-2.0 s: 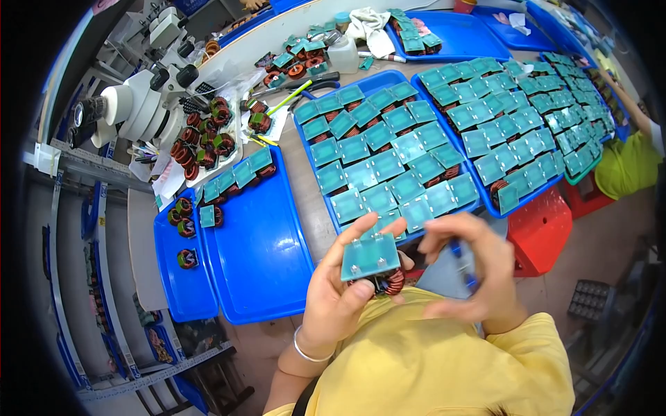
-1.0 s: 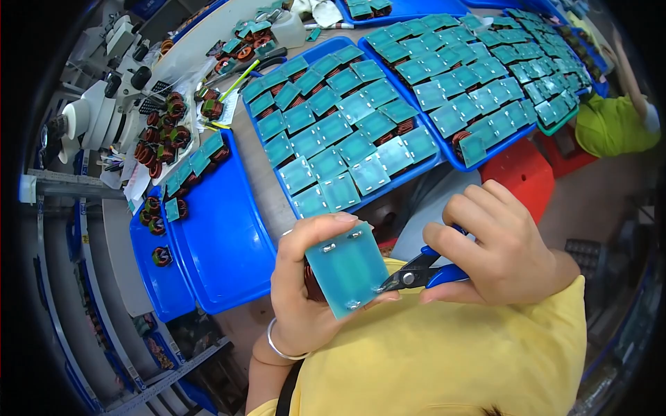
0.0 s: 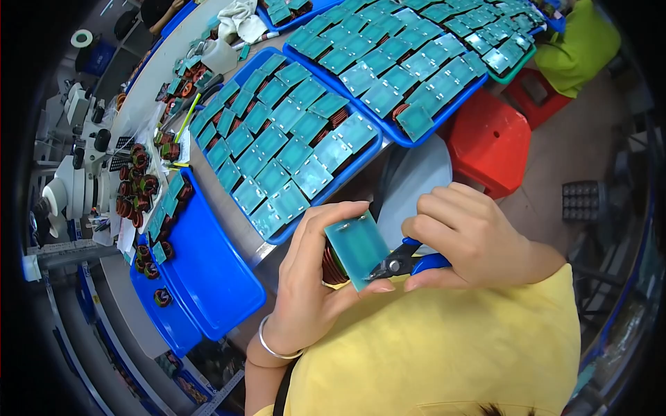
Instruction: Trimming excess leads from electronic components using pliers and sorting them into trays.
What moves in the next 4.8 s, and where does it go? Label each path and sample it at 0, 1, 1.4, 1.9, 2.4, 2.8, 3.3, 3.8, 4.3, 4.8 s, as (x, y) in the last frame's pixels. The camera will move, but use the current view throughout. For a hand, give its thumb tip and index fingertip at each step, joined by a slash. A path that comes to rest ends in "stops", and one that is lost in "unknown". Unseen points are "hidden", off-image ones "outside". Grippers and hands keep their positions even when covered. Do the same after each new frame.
blue-handled cutting pliers: (407, 260) (431, 234) (413, 231) (403, 241) (412, 238) (405, 248) (473, 250) (312, 230) (250, 58) (222, 77)
copper coil on teal board: (354, 251) (342, 244) (343, 261) (353, 284) (368, 281) (373, 280) (352, 249) (297, 245) (264, 63) (238, 78)
left hand: (396, 286)/(354, 211) (352, 264)/(366, 213) (379, 304)/(346, 220) (393, 308)/(350, 239) (400, 304)/(368, 236) (403, 301)/(374, 235) (369, 285)/(372, 217) (296, 276)/(304, 210) (174, 253)/(153, 257) (169, 254)/(159, 258)
right hand: (407, 291)/(419, 234) (430, 259)/(439, 213) (414, 260)/(432, 206) (406, 270)/(432, 215) (409, 270)/(430, 216) (405, 277)/(430, 222) (468, 283)/(465, 243) (327, 255)/(291, 216) (260, 66)/(244, 47) (230, 89)/(220, 80)

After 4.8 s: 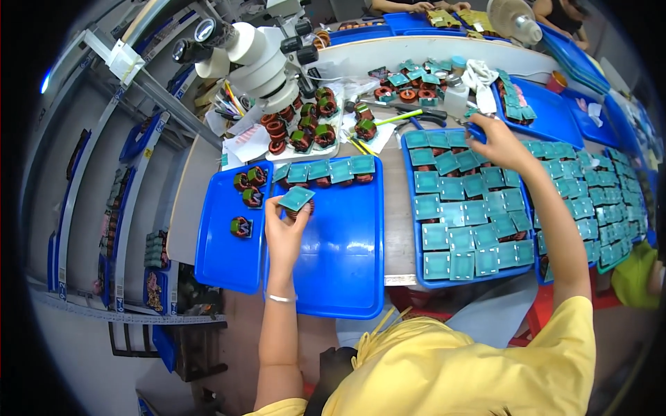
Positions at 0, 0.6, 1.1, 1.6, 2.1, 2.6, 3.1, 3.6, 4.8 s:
blue-handled cutting pliers: (475, 130) (471, 237) (485, 245) (483, 244) (464, 302) (371, 108) (338, 97) (338, 106) (500, 344)
copper coil on teal board: (297, 201) (414, 279) (427, 288) (430, 287) (417, 277) (360, 119) (345, 106) hidden (356, 136)
copper coil on teal board: (282, 175) (282, 175) (282, 175) (282, 175) (282, 175) (282, 175) (282, 172) (275, 188) (433, 322)
left hand: (310, 208)/(292, 200) (416, 299)/(412, 258) (403, 302)/(436, 268) (406, 301)/(434, 271) (387, 276)/(425, 260) (312, 199)/(302, 185) (300, 191)/(284, 162) (286, 203)/(266, 176) (424, 339)/(424, 285)
right hand: (474, 145)/(471, 130) (441, 281)/(457, 251) (442, 300)/(470, 258) (446, 298)/(474, 260) (429, 308)/(452, 275) (360, 126)/(373, 114) (339, 108)/(349, 102) (334, 121)/(343, 118) (478, 350)/(482, 324)

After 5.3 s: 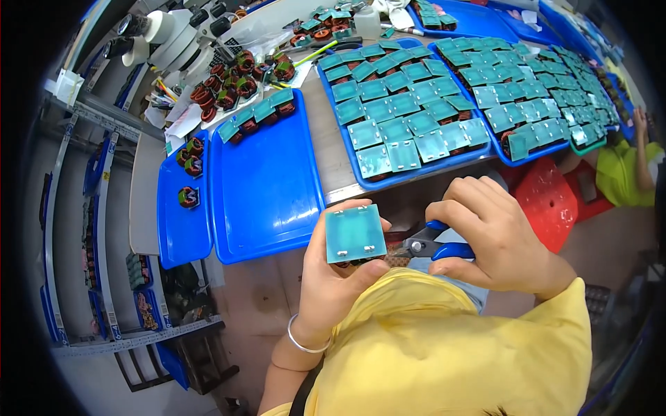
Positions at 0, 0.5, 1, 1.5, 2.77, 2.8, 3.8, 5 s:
blue-handled cutting pliers: (430, 245) (421, 248) (419, 254) (429, 238) (397, 192) (397, 187) (345, 168) (386, 214)
copper coil on teal board: (355, 236) (336, 267) (344, 238) (330, 247) (350, 227) (355, 225) (302, 190) (289, 191)
left hand: (392, 263)/(365, 202) (285, 290)/(383, 246) (350, 279)/(371, 216) (269, 267)/(379, 227) (334, 247)/(379, 223) (344, 244)/(382, 220) (307, 195)/(321, 175) (272, 212)/(312, 171)
right hand: (428, 274)/(438, 217) (417, 284)/(431, 218) (418, 285)/(430, 224) (419, 271)/(426, 222) (379, 234)/(366, 213) (378, 226)/(366, 210) (323, 216)/(330, 171) (331, 240)/(337, 192)

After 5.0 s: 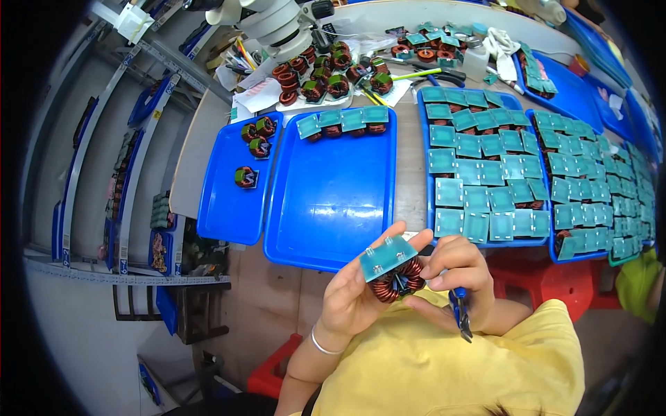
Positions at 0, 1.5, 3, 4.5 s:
blue-handled cutting pliers: (459, 308) (480, 243) (492, 249) (490, 281)
copper coil on teal board: (391, 266) (419, 244) (444, 236) (453, 243)
left hand: (364, 272)/(399, 225) (390, 240)/(420, 218) (452, 260)/(437, 221) (447, 263)/(444, 206)
right hand: (402, 304)/(432, 281) (441, 263)/(448, 221) (444, 276)/(469, 219) (446, 284)/(468, 244)

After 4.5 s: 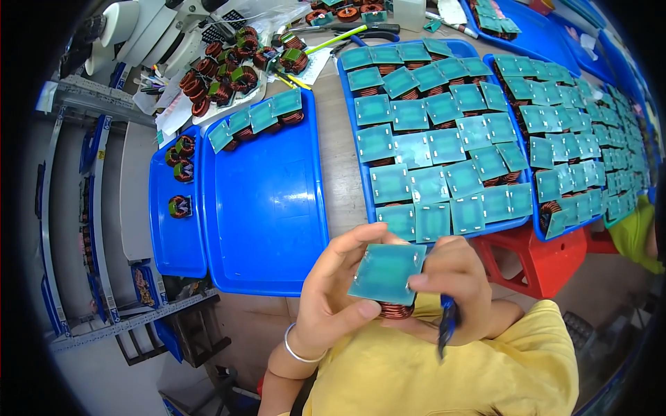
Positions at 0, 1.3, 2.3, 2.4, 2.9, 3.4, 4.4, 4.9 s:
blue-handled cutting pliers: (447, 320) (302, 47) (307, 173) (329, 186) (393, 219) (397, 232) (427, 239) (444, 278)
copper coil on teal board: (388, 278) (318, 63) (311, 68) stops
copper coil on teal board: (288, 105) (288, 105) (316, 206) (318, 225) (351, 254) (349, 256) (363, 251) (370, 255)
left hand: (381, 307)/(374, 220) outside/(118, 361) (307, 241)/(284, 189) (290, 262)/(302, 207) (303, 274)/(350, 234) (324, 288)/(340, 230) (328, 273)/(356, 217) (404, 306)/(376, 219)
right hand: (391, 320)/(406, 282) (310, 64)/(322, 49) (311, 249)/(283, 156) (330, 261)/(298, 170) (361, 279)/(360, 222) (361, 287)/(377, 218) (389, 286)/(413, 213) (435, 312)/(463, 254)

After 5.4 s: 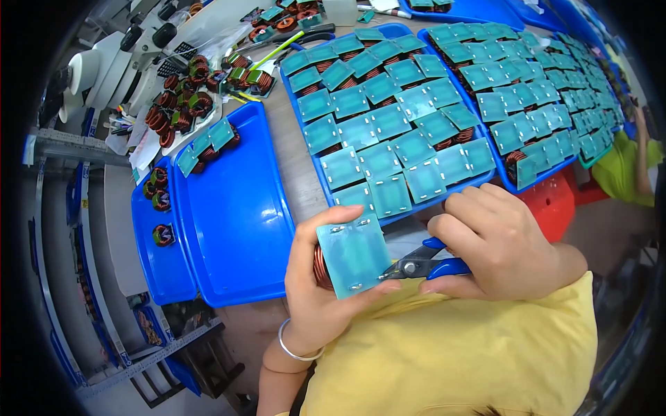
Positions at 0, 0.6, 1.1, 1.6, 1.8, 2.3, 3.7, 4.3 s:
blue-handled cutting pliers: (421, 265) (470, 282) (475, 303) (471, 299) (500, 283) (488, 284) (488, 282) (509, 284)
copper coil on teal board: (352, 256) (429, 265) (447, 285) (449, 283) (449, 302) (447, 316) (469, 307) (418, 267)
left hand: (402, 288)/(347, 211) (456, 305)/(434, 225) (466, 338)/(443, 239) (464, 322)/(460, 247) (466, 346)/(450, 254) (461, 357)/(457, 272) (472, 336)/(488, 274) (423, 292)/(429, 227)
right hand: (426, 285)/(448, 239) (460, 307)/(488, 265) (464, 327)/(494, 279) (460, 321)/(492, 281) (480, 315)/(510, 269) (481, 299)/(513, 268) (472, 306)/(505, 271) (477, 298)/(495, 273)

